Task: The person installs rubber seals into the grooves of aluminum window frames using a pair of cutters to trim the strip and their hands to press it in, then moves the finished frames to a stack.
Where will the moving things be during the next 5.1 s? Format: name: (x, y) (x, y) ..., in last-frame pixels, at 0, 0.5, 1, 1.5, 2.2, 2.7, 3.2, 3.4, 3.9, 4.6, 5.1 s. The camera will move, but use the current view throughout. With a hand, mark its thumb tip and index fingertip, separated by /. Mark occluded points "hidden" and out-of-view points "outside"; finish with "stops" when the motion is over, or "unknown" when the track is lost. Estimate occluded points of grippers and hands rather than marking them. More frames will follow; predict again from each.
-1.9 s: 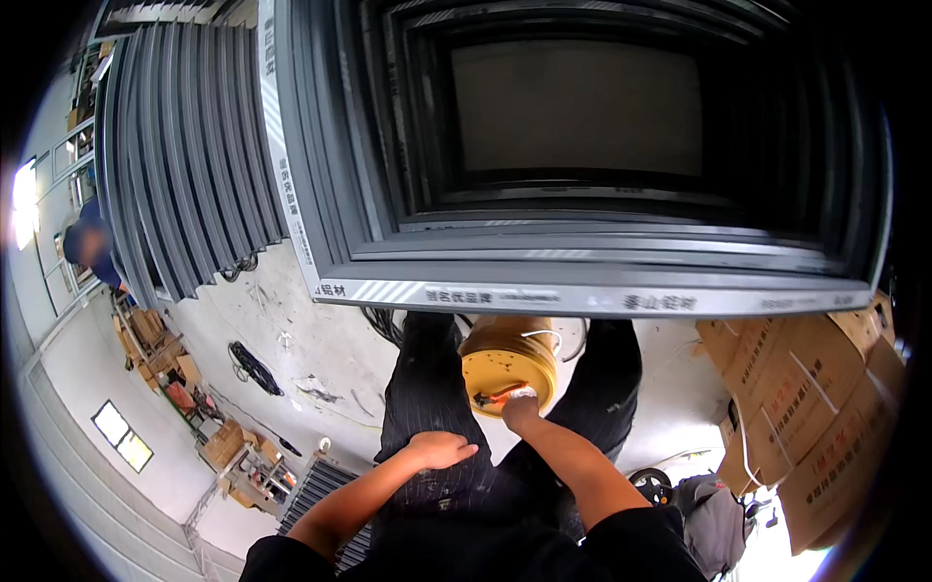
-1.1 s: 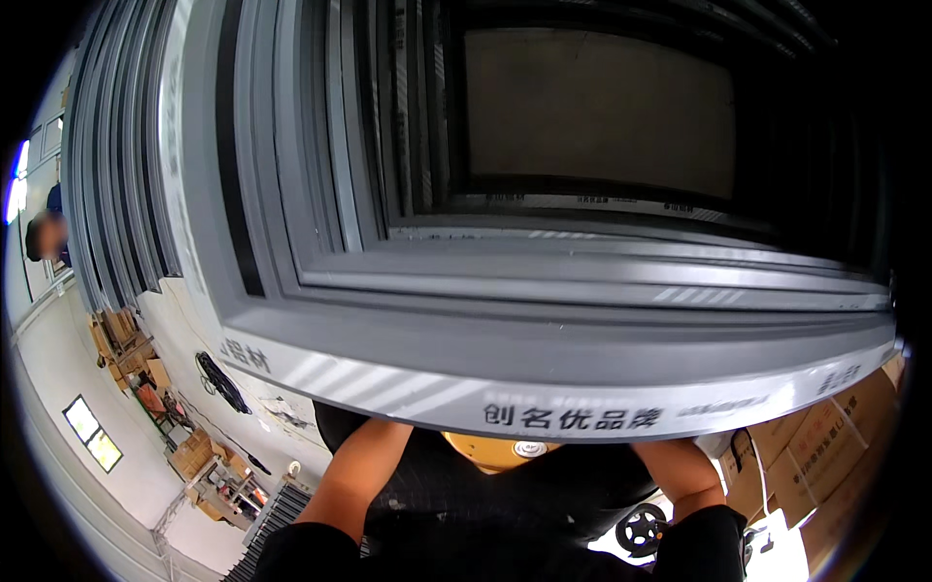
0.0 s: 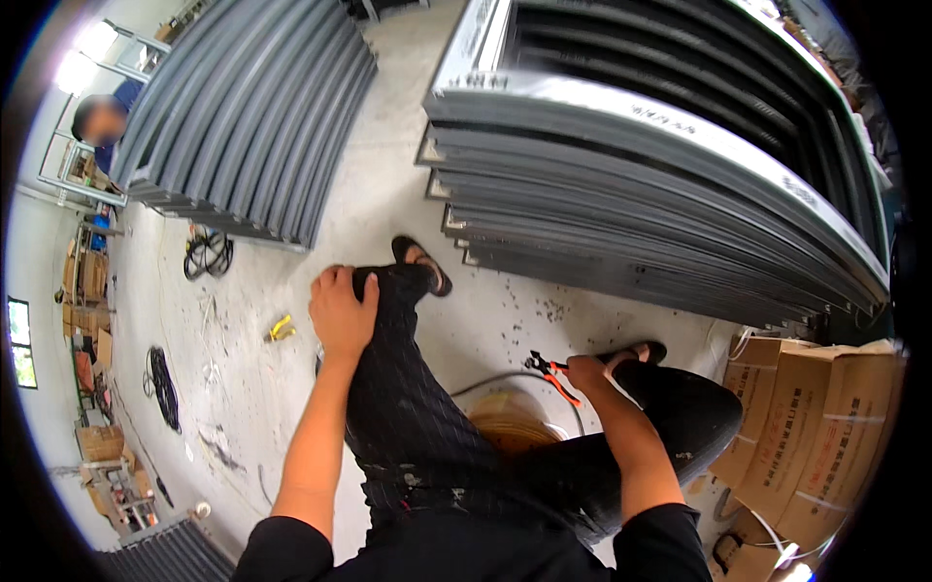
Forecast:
orange-handled cutters: (552, 375) (540, 380) (517, 375) (474, 366) (749, 333) (750, 208) (752, 293) (588, 448) (549, 447) (579, 432) (598, 462)
black rubber seal strip: (513, 375) (513, 375) (504, 348) (489, 305) (276, 62) (545, 23) (525, 243) (471, 281) (512, 331) (547, 395) (543, 372)
gray aluminum window frame with white tape: (677, 73) (677, 73) (677, 73) (677, 73) (677, 73) (711, 71) (683, 92) (662, 86) stops
left hand: (369, 280)/(350, 271) (328, 278)/(320, 272) (347, 270)/(333, 261) (409, 294)/(393, 286) (460, 95)/(481, 98) (553, 131)/(520, 136) (502, 300)/(495, 264) (471, 399)/(493, 386) (478, 394)/(515, 404) (466, 440)/(492, 456) (496, 421)/(522, 424)
right hand: (565, 373)/(572, 370) (539, 368)/(537, 373) (550, 363)/(549, 367) (475, 375)/(477, 370) (760, 316)/(768, 283) (766, 156)/(779, 186) (764, 209)/(777, 238) (601, 379)/(604, 378) (534, 446)/(531, 445) (597, 417)/(541, 393) (664, 462)/(580, 397)

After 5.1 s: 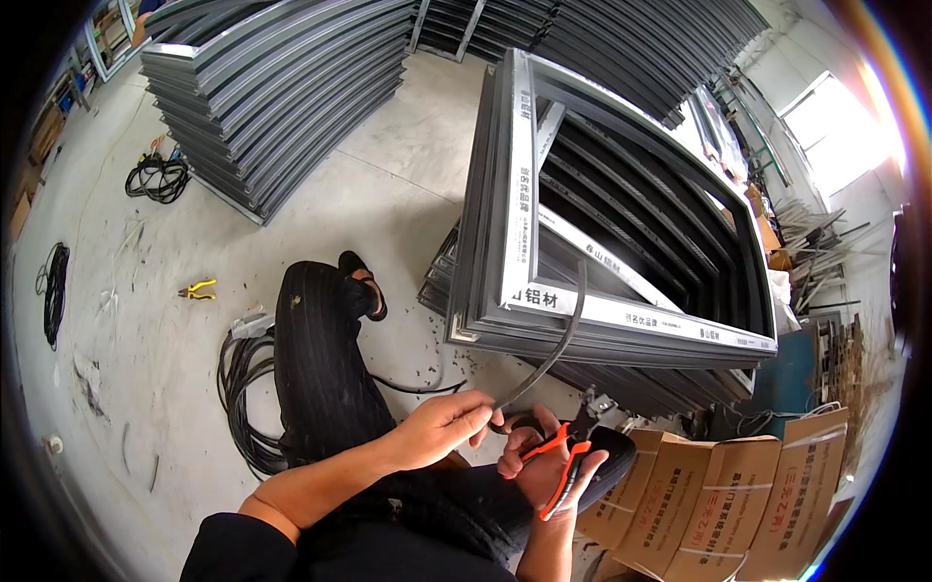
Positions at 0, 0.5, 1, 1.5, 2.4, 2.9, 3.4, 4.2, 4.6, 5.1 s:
orange-handled cutters: (568, 447) (491, 445) (483, 448) (480, 450) (484, 538) stops
black rubber seal strip: (536, 377) (520, 385) (521, 393) (523, 399) (505, 436) (425, 373) (446, 372) (444, 377) (444, 404) (447, 391)
gray aluminum window frame with white tape: (638, 218) (638, 218) (638, 218) (638, 218) (638, 218) (638, 218) (638, 218) (638, 218) (619, 225) (615, 225)
left hand: (487, 413)/(500, 423) (458, 422)/(460, 413) (449, 426)/(449, 418) (445, 429)/(444, 423) (475, 461)/(488, 474) (406, 353)/(429, 350) (452, 306)/(447, 294) (465, 303)/(450, 317) (452, 365)/(444, 377) (460, 294)/(458, 316)
right hand: (608, 455)/(541, 410) (485, 478)/(492, 442) (481, 472)/(489, 429) (479, 471)/(488, 436) (484, 520)/(501, 489) (468, 459)/(485, 445) (450, 445)/(457, 433) (441, 443)/(446, 430) (448, 466)/(453, 450) (450, 464)/(458, 450)

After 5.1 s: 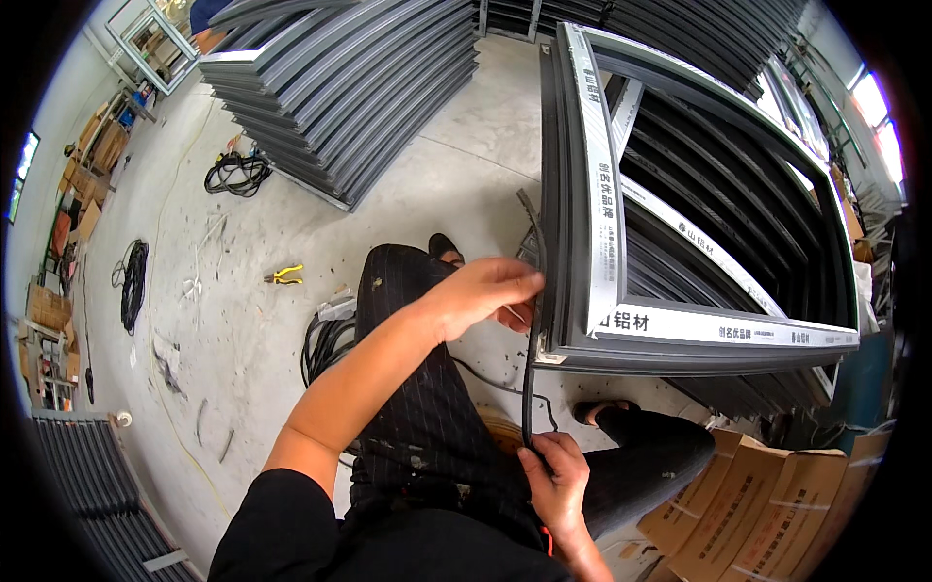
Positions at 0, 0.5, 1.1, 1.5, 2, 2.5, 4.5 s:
black rubber seal strip: (529, 378) (532, 373) (539, 373) (544, 373) (542, 396) (541, 364) (527, 313)
gray aluminum window frame with white tape: (706, 204) (699, 201) (702, 196) (707, 201) (703, 207) (703, 199) (680, 187)
left hand: (547, 276)/(544, 299) (552, 229)/(554, 254) (559, 195)/(557, 220) (553, 239)/(559, 260) (549, 312)/(555, 338) (550, 298)/(553, 314) (550, 319)/(562, 342)
right hand: (524, 455)/(534, 441) (512, 453)/(522, 440) (523, 453)/(533, 441) (594, 432)/(607, 422) (630, 404)/(633, 395) (622, 380)/(624, 367) (787, 308)/(790, 307)

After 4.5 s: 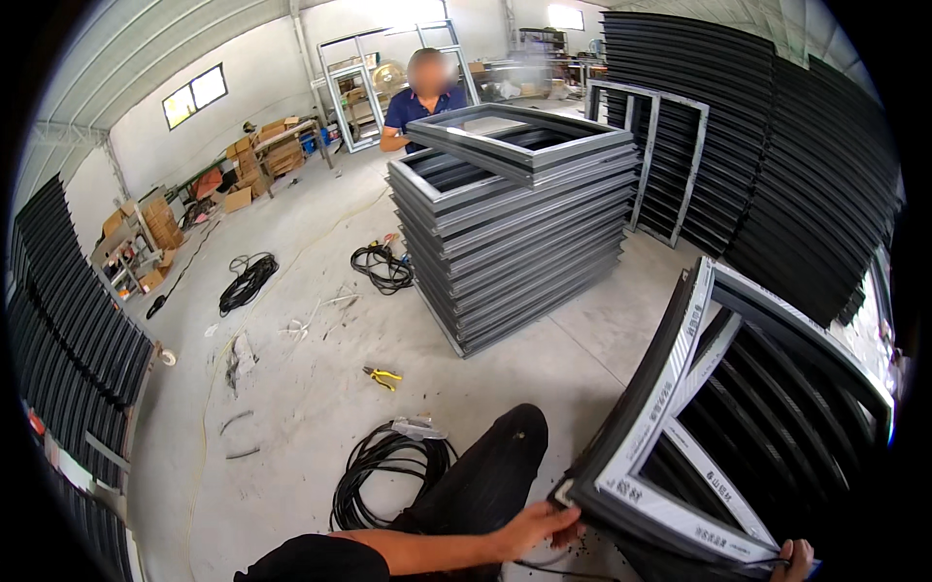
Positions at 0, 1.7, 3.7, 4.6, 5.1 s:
black rubber seal strip: (561, 502) (557, 547) (539, 538) (530, 533) (558, 547)
gray aluminum window frame with white tape: (735, 429) (757, 395) (754, 376) (751, 360) (764, 379)
left hand: (574, 512)/(575, 533) (609, 322)/(608, 337) (638, 299)/(638, 322) (667, 380)/(660, 394) (666, 389)/(658, 397)

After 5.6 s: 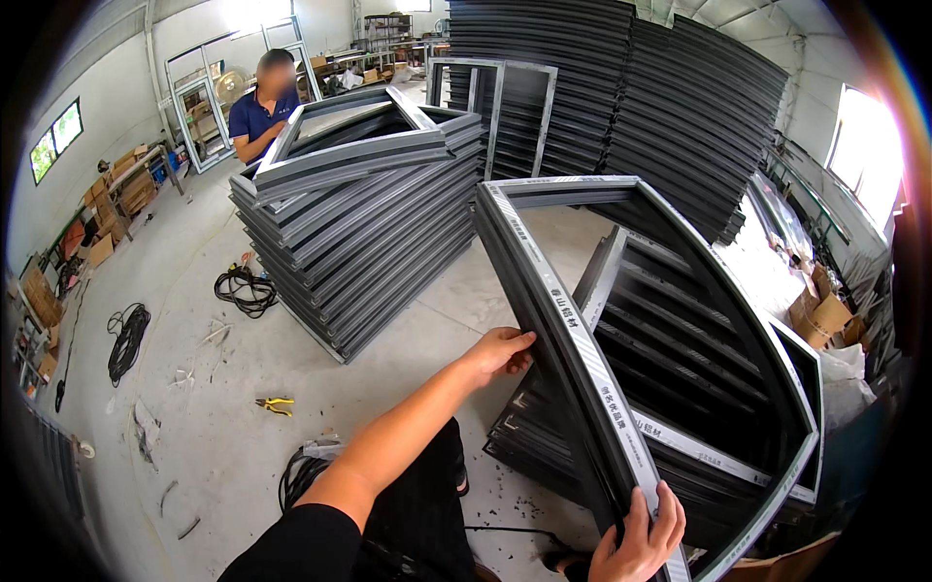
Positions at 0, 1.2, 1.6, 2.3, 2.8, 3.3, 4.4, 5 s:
black rubber seal strip: (517, 530) hidden hidden (509, 567) (514, 570) (517, 563) (486, 577) outside
gray aluminum window frame with white tape: (670, 349) (657, 320) (655, 322) (673, 349) (668, 346) (669, 344) (668, 357) (678, 367)
left hand: (536, 333)/(533, 346) (567, 395)/(565, 426) (562, 382)/(565, 404) (576, 428)/(571, 447) (579, 441)/(579, 469) (562, 385)/(567, 421) (583, 462)/(582, 471) (583, 479)/(592, 491)

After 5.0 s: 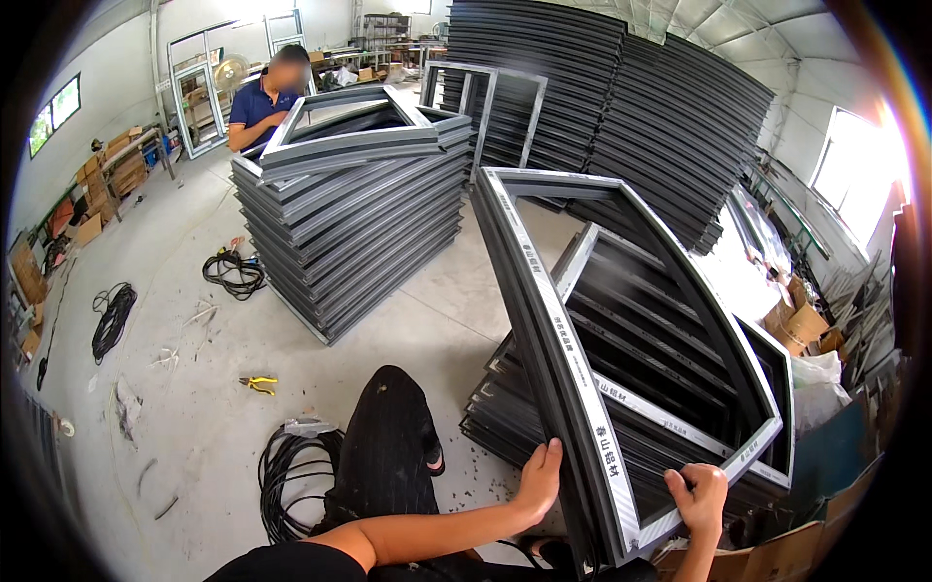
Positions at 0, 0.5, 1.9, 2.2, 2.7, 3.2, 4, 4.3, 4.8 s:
black rubber seal strip: (518, 550) (497, 550) (505, 521) (511, 511) (507, 516) (512, 520) (500, 513) (504, 522) (505, 537)
left hand: (550, 439)/(560, 456) (527, 394)/(529, 406) (520, 346)/(511, 338) (550, 324)/(535, 313) (556, 270)/(549, 285) (538, 307)/(529, 304) (542, 355)/(542, 381) (538, 364)/(540, 387) (538, 354)/(541, 385)
right hand: (667, 475)/(687, 488) (632, 458)/(642, 483) (486, 542)/(486, 537) (496, 543)/(489, 542) (496, 547)/(489, 544) (502, 546)/(508, 539) (492, 545)/(476, 546) (497, 555)/(483, 558) (492, 573)/(482, 576)

